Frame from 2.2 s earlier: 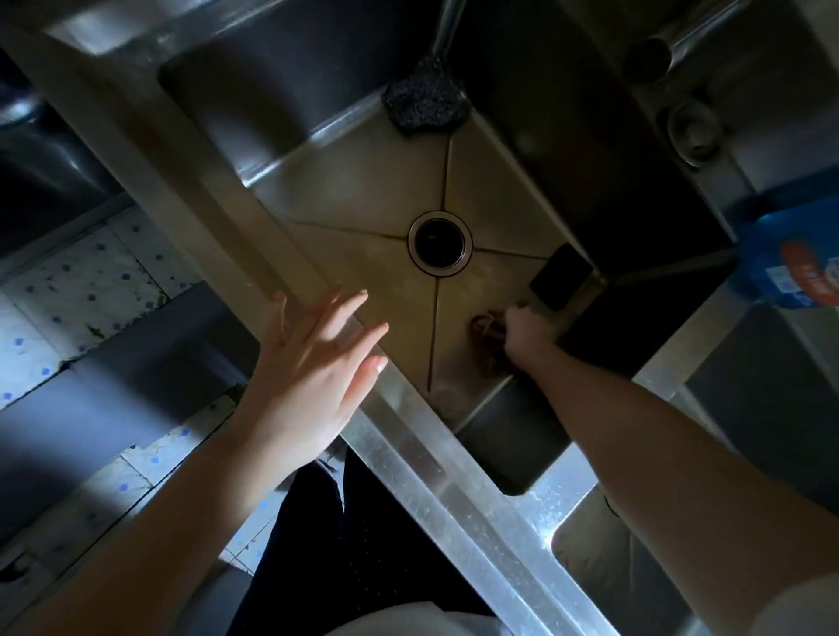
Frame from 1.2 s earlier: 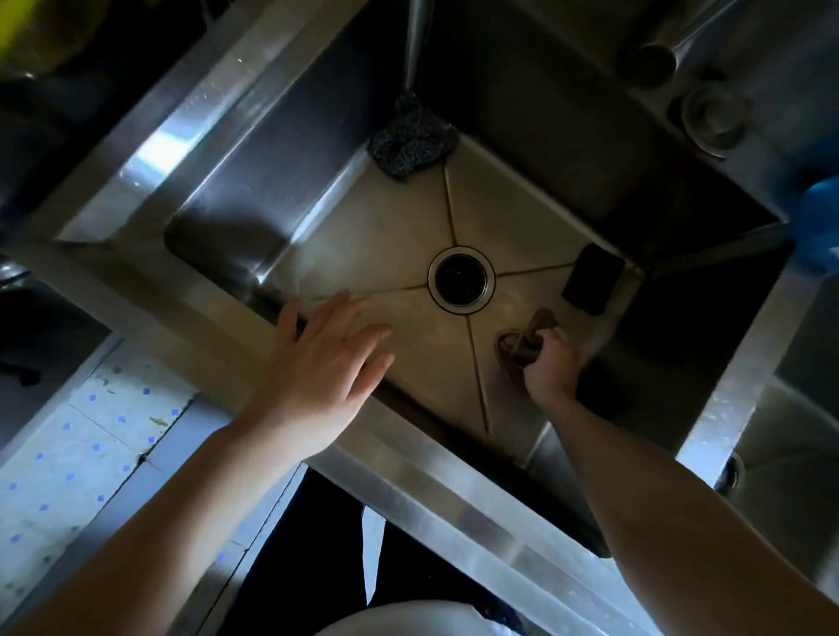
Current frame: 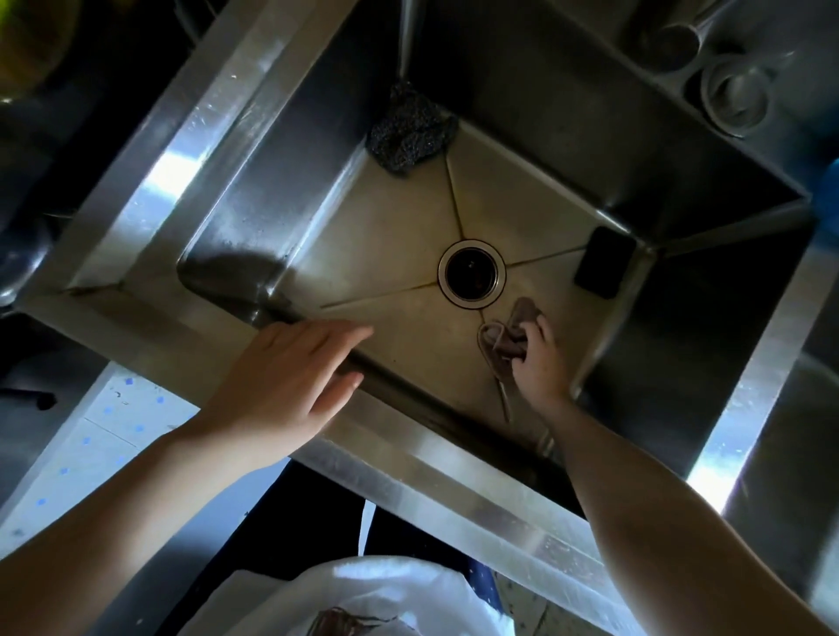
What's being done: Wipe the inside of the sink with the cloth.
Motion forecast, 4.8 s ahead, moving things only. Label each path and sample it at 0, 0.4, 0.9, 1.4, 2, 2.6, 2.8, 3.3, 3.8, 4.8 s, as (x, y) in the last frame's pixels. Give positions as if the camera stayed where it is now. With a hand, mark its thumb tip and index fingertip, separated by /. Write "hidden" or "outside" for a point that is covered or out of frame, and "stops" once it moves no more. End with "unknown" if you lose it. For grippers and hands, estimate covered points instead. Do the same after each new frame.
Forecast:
brown cloth: (505, 340) (516, 256) (456, 221) (499, 213) (438, 290) (315, 253) (347, 284) (403, 330) (367, 214) (413, 195)
left hand: (357, 374)/(359, 342) (346, 374)/(345, 346) (339, 376)/(337, 338) (341, 368)/(333, 333) (340, 364)/(331, 342) (338, 363)/(329, 344) (339, 364)/(330, 344) (341, 368)/(329, 349) (339, 364)/(330, 347) (334, 361)/(327, 341)
right hand: (519, 359)/(516, 330) (527, 269)/(531, 242) (463, 232)/(457, 220) (529, 212)/(507, 199) (455, 279)/(437, 281) (345, 258)/(319, 247) (377, 288)/(359, 272) (426, 340)/(406, 313) (395, 223)/(383, 197) (442, 191)/(431, 168)

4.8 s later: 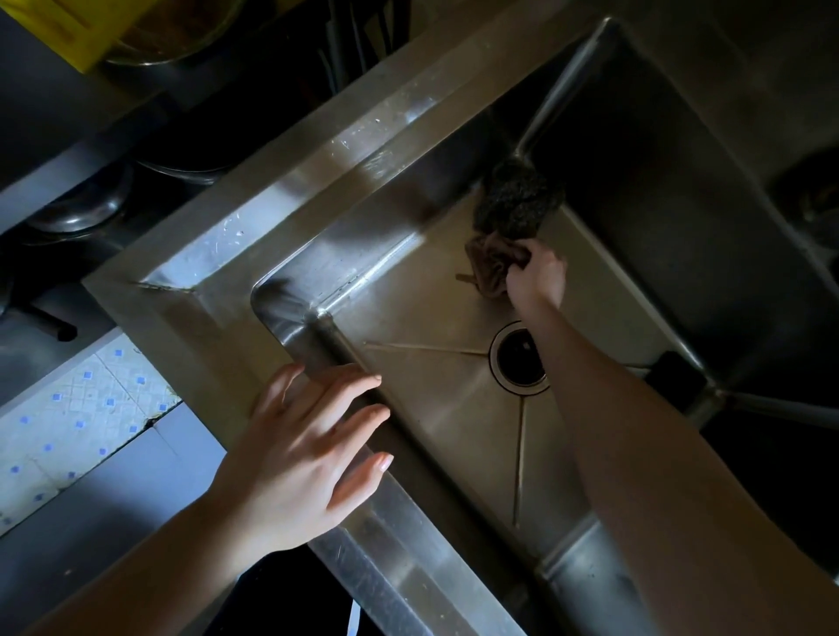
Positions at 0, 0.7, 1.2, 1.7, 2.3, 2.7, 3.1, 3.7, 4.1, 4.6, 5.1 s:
brown cloth: (493, 261) (472, 329) (475, 303) (556, 356) (517, 388) (465, 452) (432, 350) (396, 388) (453, 291) (408, 387) (461, 463)
left hand: (379, 442)/(373, 408) (383, 444)/(373, 415) (382, 440)/(372, 413) (385, 439)/(374, 414) (384, 438)/(375, 414) (383, 437)/(372, 412) (384, 438)/(376, 410) (384, 439)/(379, 411) (384, 439)/(374, 411) (384, 438)/(376, 413) (380, 442)/(369, 424)
right hand: (525, 267)/(519, 240) (500, 331)/(495, 322) (510, 306)/(504, 286) (572, 370)/(578, 366) (527, 401)/(535, 403) (483, 473)/(480, 459) (459, 358)/(452, 340) (410, 393)/(392, 366) (485, 294)/(476, 275) (422, 390)/(410, 369) (474, 475)/(457, 455)

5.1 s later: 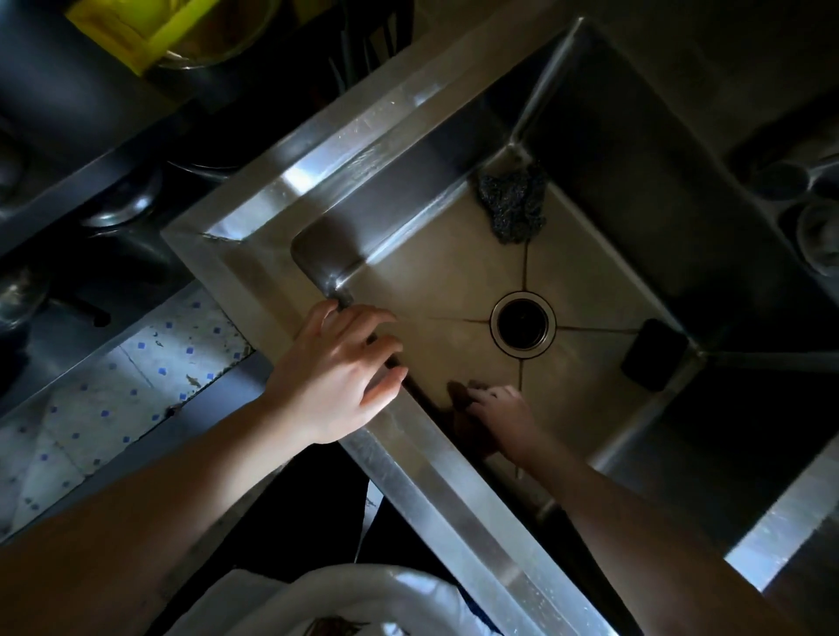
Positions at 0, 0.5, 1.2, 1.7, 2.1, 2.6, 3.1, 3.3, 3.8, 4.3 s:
brown cloth: (467, 420) (557, 431) (575, 436) (581, 460) (555, 421) (504, 383) (478, 328) (466, 295) (439, 220) (389, 330)
left hand: (399, 365)/(388, 356) (386, 360)/(376, 349) (413, 429)/(415, 412) (397, 436)/(409, 413) (354, 364)/(371, 344) (317, 242)/(334, 228) (341, 188)/(353, 180) (363, 169)/(379, 157) (372, 146)/(399, 120) (365, 145)/(396, 117)
right hand: (479, 429)/(463, 413) (582, 443)/(571, 422) (599, 454)/(590, 425) (606, 483)/(592, 448) (577, 443)/(569, 406) (517, 406)/(516, 377) (490, 343)/(490, 316) (480, 307)/(477, 286) (459, 226)/(453, 214) (410, 332)/(403, 321)

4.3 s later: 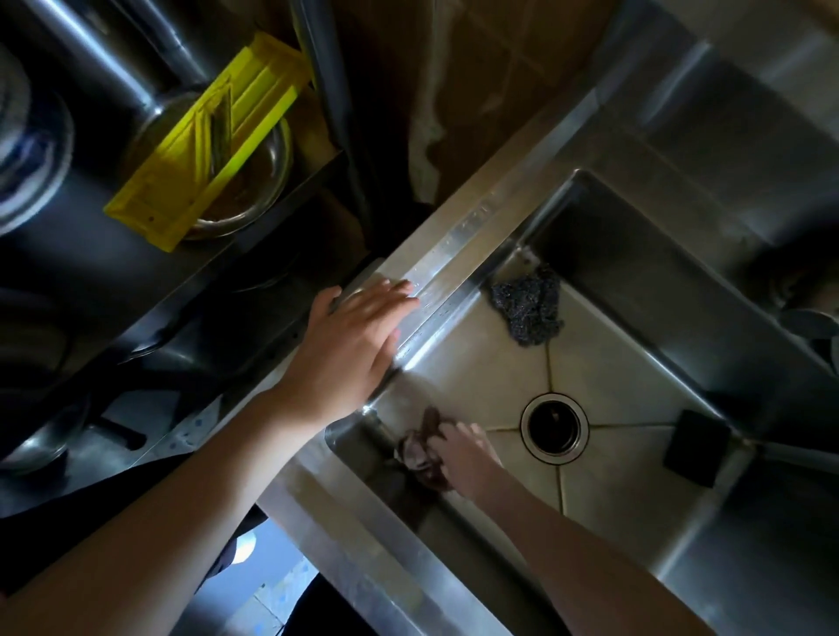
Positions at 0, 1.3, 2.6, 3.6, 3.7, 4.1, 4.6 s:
brown cloth: (419, 454) (392, 387) (452, 322) (446, 330) (432, 342) (385, 407) (428, 357)
left hand: (387, 328)/(414, 298) (317, 384)/(343, 348) (309, 413)/(326, 376) (310, 386)/(332, 347) stops
right hand: (442, 456)/(433, 441) (389, 391)/(400, 384) (443, 330)/(459, 323) (443, 338)/(455, 328) (430, 352)/(437, 342) (394, 417)/(392, 414) (436, 374)/(439, 356)

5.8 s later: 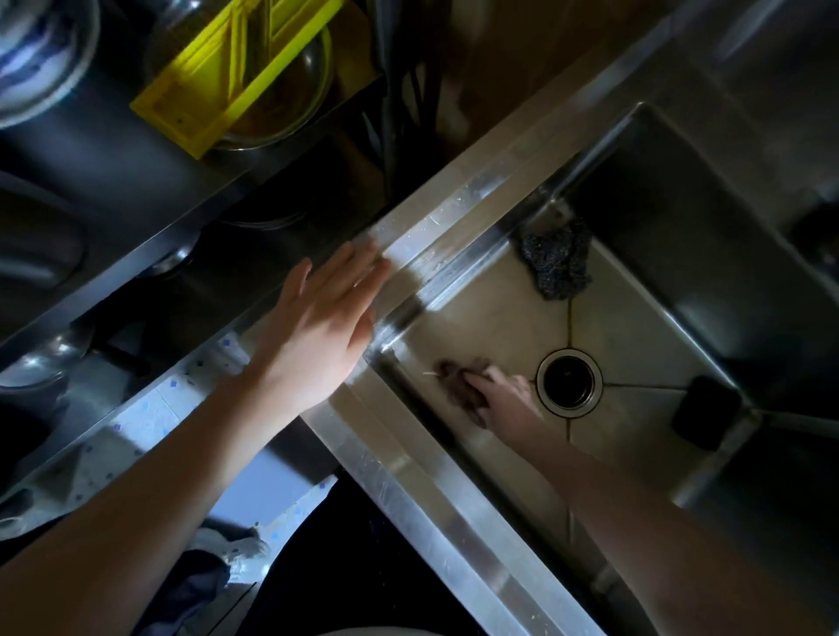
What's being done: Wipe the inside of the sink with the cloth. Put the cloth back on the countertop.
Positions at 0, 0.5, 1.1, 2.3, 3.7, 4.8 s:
brown cloth: (463, 387) (486, 449) (517, 409) outside hidden hidden
left hand: (364, 311)/(380, 264) (374, 375)/(386, 348) (348, 366)/(368, 318) unknown
right hand: (479, 406)/(465, 375) (513, 513)/(495, 475) (540, 432)/(527, 405) outside unknown

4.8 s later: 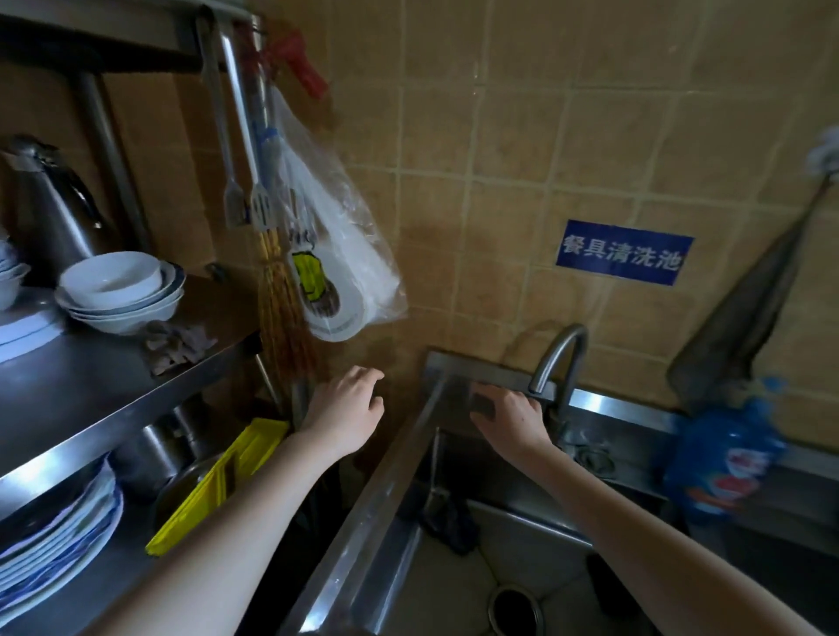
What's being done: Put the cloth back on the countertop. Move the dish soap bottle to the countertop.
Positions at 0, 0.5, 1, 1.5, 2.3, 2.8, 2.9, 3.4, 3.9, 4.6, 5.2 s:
blue dish soap bottle: (725, 462) (725, 462) (725, 462) (725, 462) (732, 456) (744, 478) (748, 489) (768, 477) (752, 380) (472, 330) (138, 328)
left hand: (382, 391)/(382, 367) (531, 395)/(532, 375) (638, 421)/(639, 403) (696, 430)/(688, 412) (729, 456)/(709, 418) (734, 483)/(721, 438) (734, 494)/(722, 445) (760, 476)/(745, 426) (759, 359)/(710, 326) (449, 303)/(436, 271) (80, 309)/(53, 273)
right hand: (473, 409)/(472, 380) (632, 445)/(624, 416) (762, 476)/(751, 458) (796, 490)/(798, 467) (734, 495)/(733, 457) (742, 516)/(736, 482) (748, 523)/(742, 492) (768, 525)/(767, 480) (750, 417)/(749, 371) (497, 359)/(479, 316) (176, 350)/(154, 295)

